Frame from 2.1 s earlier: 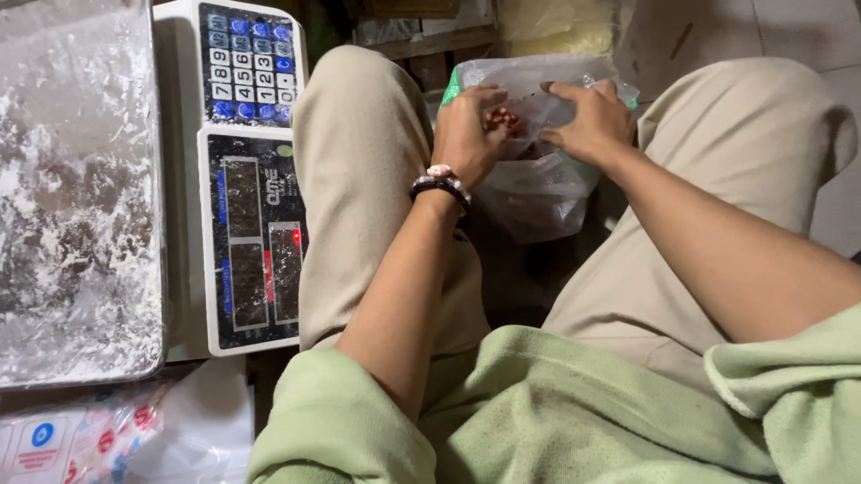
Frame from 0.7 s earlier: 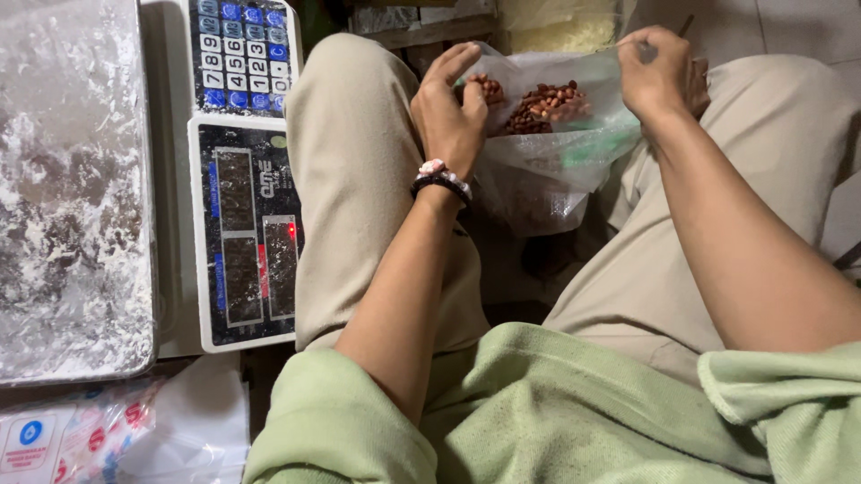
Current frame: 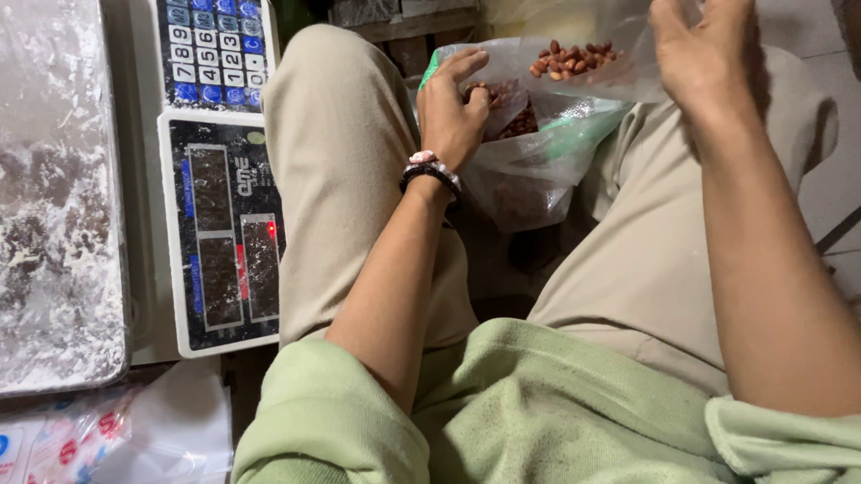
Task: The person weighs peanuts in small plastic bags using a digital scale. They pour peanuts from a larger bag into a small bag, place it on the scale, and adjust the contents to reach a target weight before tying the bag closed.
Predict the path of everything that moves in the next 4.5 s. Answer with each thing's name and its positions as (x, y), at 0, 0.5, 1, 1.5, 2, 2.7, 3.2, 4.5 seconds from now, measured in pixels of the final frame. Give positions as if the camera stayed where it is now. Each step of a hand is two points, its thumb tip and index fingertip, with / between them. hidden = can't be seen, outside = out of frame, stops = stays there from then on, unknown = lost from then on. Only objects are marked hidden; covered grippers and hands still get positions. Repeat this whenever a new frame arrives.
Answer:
clear plastic scoop: (595, 56) (577, 47) (569, 44) (551, 41) (542, 40) (538, 39) (554, 30) hidden
right hand: outside outside/(673, 2) (650, 17)/(650, 31) (617, 8)/(617, 32) (611, 14)/(620, 31) (600, 19)/(627, 23) (592, 23)/outside (522, 78)/(528, 101)

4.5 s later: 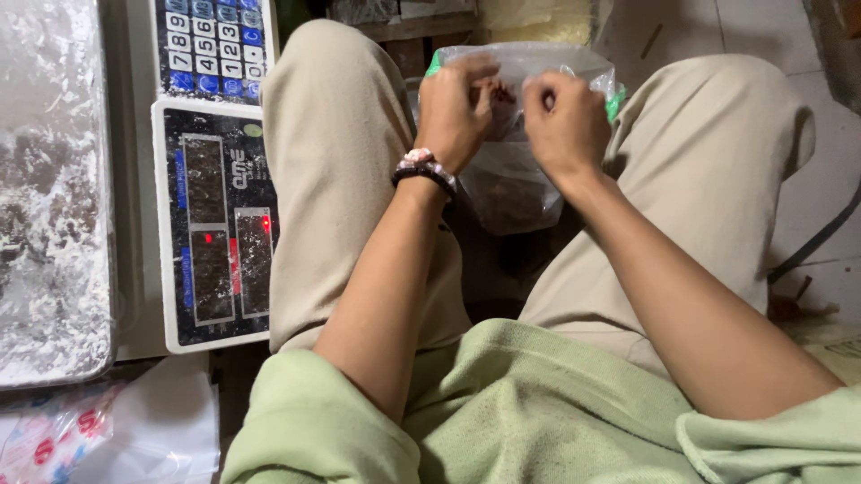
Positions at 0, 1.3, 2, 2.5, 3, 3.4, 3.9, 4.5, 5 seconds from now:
small clear bag of peanuts: (502, 105) (492, 120) (496, 111) (503, 95) (446, 128) (272, 224) outside outside outside
left hand: (481, 93)/(491, 69) (477, 120)/(480, 93) (469, 82)/(475, 67) (465, 47)/(472, 19) (349, 32)/outside outside unknown
right hand: (526, 83)/(532, 106) (513, 112)/(522, 136) (529, 76)/(527, 109) (553, 25)/(561, 85) (518, 4)/(538, 109) (164, 98)/(272, 227) unknown

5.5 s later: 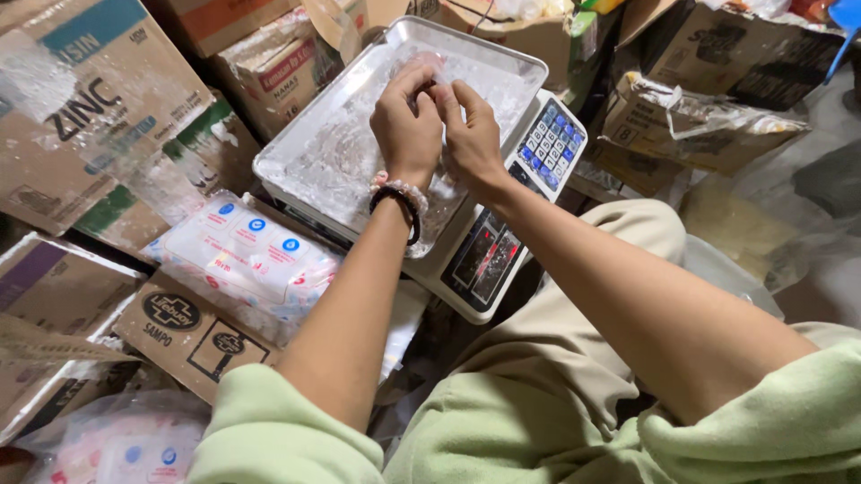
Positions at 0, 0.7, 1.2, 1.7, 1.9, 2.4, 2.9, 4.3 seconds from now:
small clear bag of peanuts: (418, 75) (412, 89) (423, 102) stops
left hand: (423, 91)/(429, 70) (421, 141)/(428, 132) (401, 163)/(426, 148) (413, 165)/(436, 146) (418, 163)/(441, 144) (602, 175)/(636, 160) (732, 277)/(749, 248) (651, 328)/(644, 325)
right hand: (440, 89)/(435, 103) (454, 141)/(456, 137) (507, 155)/(510, 145) (534, 163)/(534, 155) (546, 162)/(545, 156) (660, 179)/(661, 179) (755, 266)/(748, 261) (632, 313)/(633, 302)

